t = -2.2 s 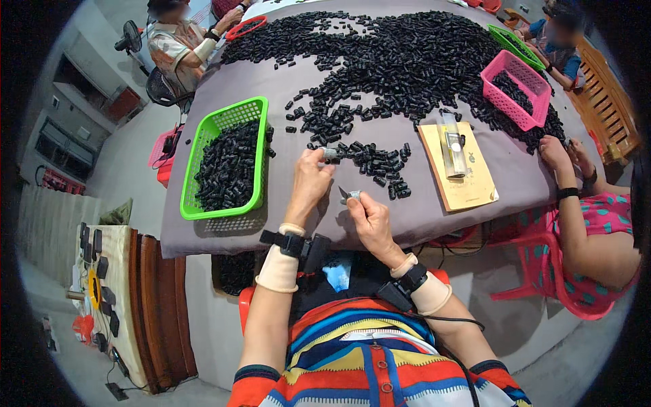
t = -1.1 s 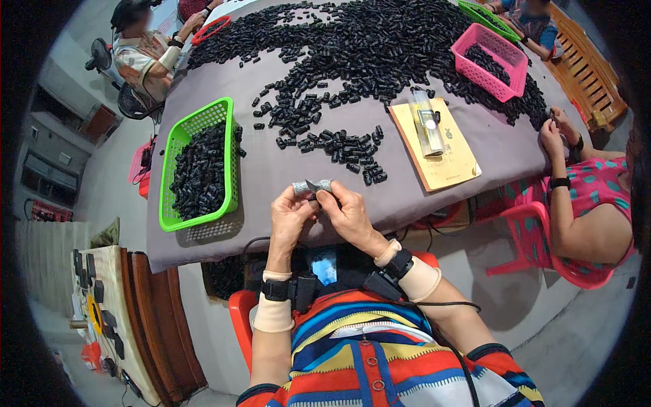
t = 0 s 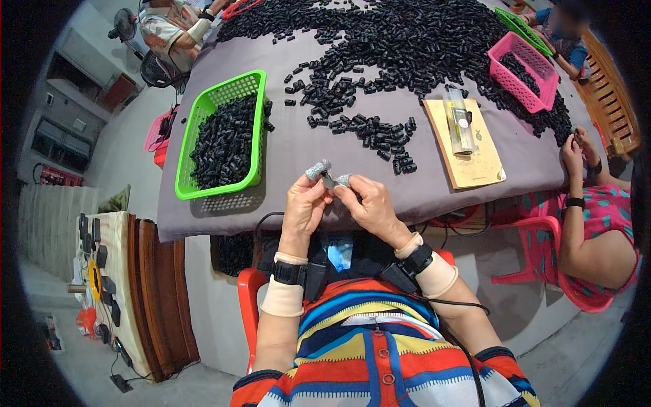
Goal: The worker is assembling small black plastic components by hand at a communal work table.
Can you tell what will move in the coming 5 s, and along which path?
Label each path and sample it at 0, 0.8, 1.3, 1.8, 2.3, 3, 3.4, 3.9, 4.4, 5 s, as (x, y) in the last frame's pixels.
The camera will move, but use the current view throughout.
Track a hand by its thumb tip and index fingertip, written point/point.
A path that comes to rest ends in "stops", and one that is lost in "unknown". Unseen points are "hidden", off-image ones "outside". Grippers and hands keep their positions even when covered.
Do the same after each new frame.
small trimming knife: (334, 184) (335, 182) (341, 177) (344, 174) (334, 186) stops

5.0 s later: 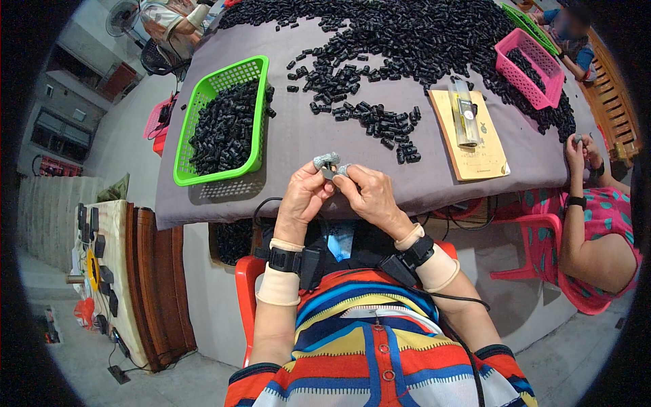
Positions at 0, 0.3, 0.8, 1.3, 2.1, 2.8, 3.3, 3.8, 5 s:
small trimming knife: (333, 175) (333, 173) (343, 166) (368, 150) (352, 157) (337, 173) (337, 174) (345, 167) (347, 164)
small black plastic part: hidden hidden hidden (353, 170) (332, 165) (331, 166) (332, 167) (335, 169) (341, 171)
left hand: (325, 170)/(330, 157) (326, 171)/(331, 158) (322, 166)/(326, 156) (276, 139)/(270, 125) (327, 164)/(331, 154) (326, 168)/(331, 155) (327, 172)/(332, 157) (328, 169)/(335, 155) (337, 168)/(335, 159)
right hand: (338, 178)/(348, 182) (338, 177)/(348, 181) (346, 170)/(356, 177) (366, 152)/(366, 169) (354, 163)/(362, 173) (343, 178)/(354, 181) (342, 177)/(353, 180) (347, 171)/(356, 177) (352, 170)/(359, 177)

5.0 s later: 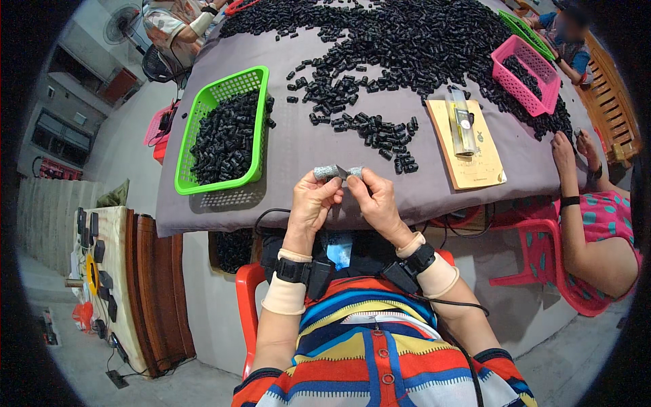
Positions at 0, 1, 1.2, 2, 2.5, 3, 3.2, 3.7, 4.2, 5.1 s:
small trimming knife: (346, 174) (340, 176) (333, 183) (331, 186) (330, 186) (330, 187) (332, 184) (338, 178) (347, 168) (423, 51)
small black plastic part: (340, 181) (328, 178) (326, 176) (326, 178) (326, 178) (326, 179) (326, 179) (321, 186) hidden hidden
left hand: (335, 178)/(334, 170) (322, 178)/(327, 166) (320, 177)/(326, 165) (319, 178)/(326, 167) (321, 183)/(327, 169) (322, 184)/(328, 169) (321, 185)/(328, 169) (317, 180)/(321, 169) (266, 133)/(257, 114) (311, 68)/(304, 65)
right hand: (350, 180)/(358, 187) (345, 183)/(353, 188) (339, 188)/(349, 191) stops

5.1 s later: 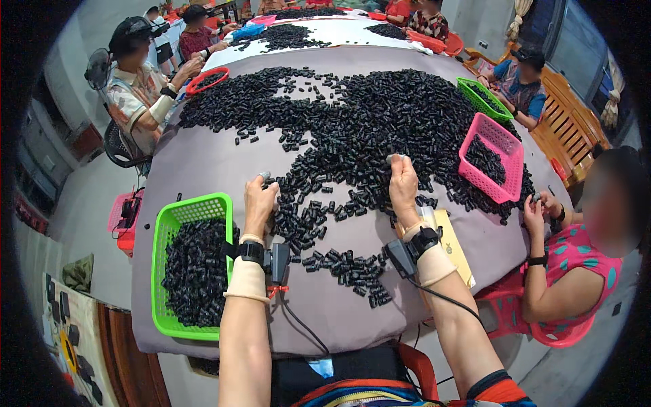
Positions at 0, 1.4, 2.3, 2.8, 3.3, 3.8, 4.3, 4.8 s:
small trimming knife: (392, 161) (323, 215) (309, 177) (291, 227) (294, 266) (311, 259) (332, 290) (336, 305)
heap of black plastic parts: (341, 175) (340, 256) (335, 247) (324, 260) (322, 261) (319, 266) (325, 262) (325, 262)
left hand: (275, 185)/(268, 178) (306, 248)/(302, 235) (288, 252)/(276, 239) (279, 243)/(274, 230) (265, 262)/(266, 255) (266, 292)/(265, 280) (319, 319)/(316, 312) (310, 306)/(312, 301)
right hand: (394, 156)/(392, 163) (329, 218)/(322, 213) (312, 177)/(314, 179) (296, 230)/(307, 228) (300, 267)/(299, 256) (312, 265)/(311, 263) (341, 287)/(334, 294) (347, 300)/(342, 310)

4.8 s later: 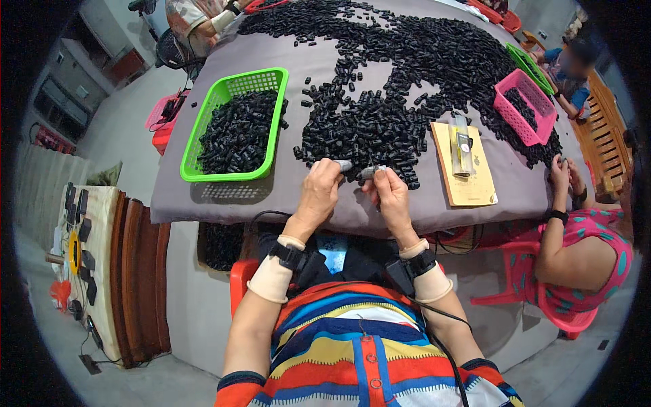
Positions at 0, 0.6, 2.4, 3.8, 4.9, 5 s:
small trimming knife: (366, 175) (357, 180) (341, 189) (340, 190) (345, 185) (356, 180)
small black plastic part: (339, 174) (339, 181) (337, 181) (337, 181) (338, 186) (338, 188)
right hand: (377, 170)/(370, 183) (362, 183)/(363, 193) (346, 194)/(354, 198) (345, 194)/(355, 199) (349, 189)/(357, 195) (356, 187)/(363, 193)

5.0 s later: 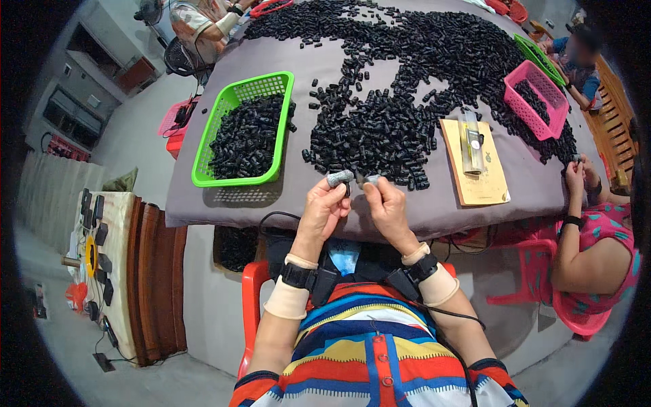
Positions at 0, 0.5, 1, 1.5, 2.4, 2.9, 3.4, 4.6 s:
small trimming knife: (363, 180) (362, 180) (362, 180) (367, 181) (349, 191) (351, 187) (365, 182) (346, 191)
small black plastic part: hidden (328, 179) (336, 183) (355, 187) (342, 182) (343, 181) (351, 187) (343, 183)
left hand: (340, 184)/(344, 172) (292, 149)/(290, 138) (339, 189)/(334, 174) (355, 192)/(353, 177) (335, 181)/(341, 172) (335, 183)/(342, 170) (345, 187)/(350, 176) (338, 185)/(343, 174)
right hand: (364, 187)/(371, 192) (365, 184)/(373, 191) (362, 186)/(372, 192) (361, 190)/(369, 190) (355, 195)/(362, 196) (355, 193)/(362, 196) (356, 189)/(369, 189) (352, 195)/(361, 198)

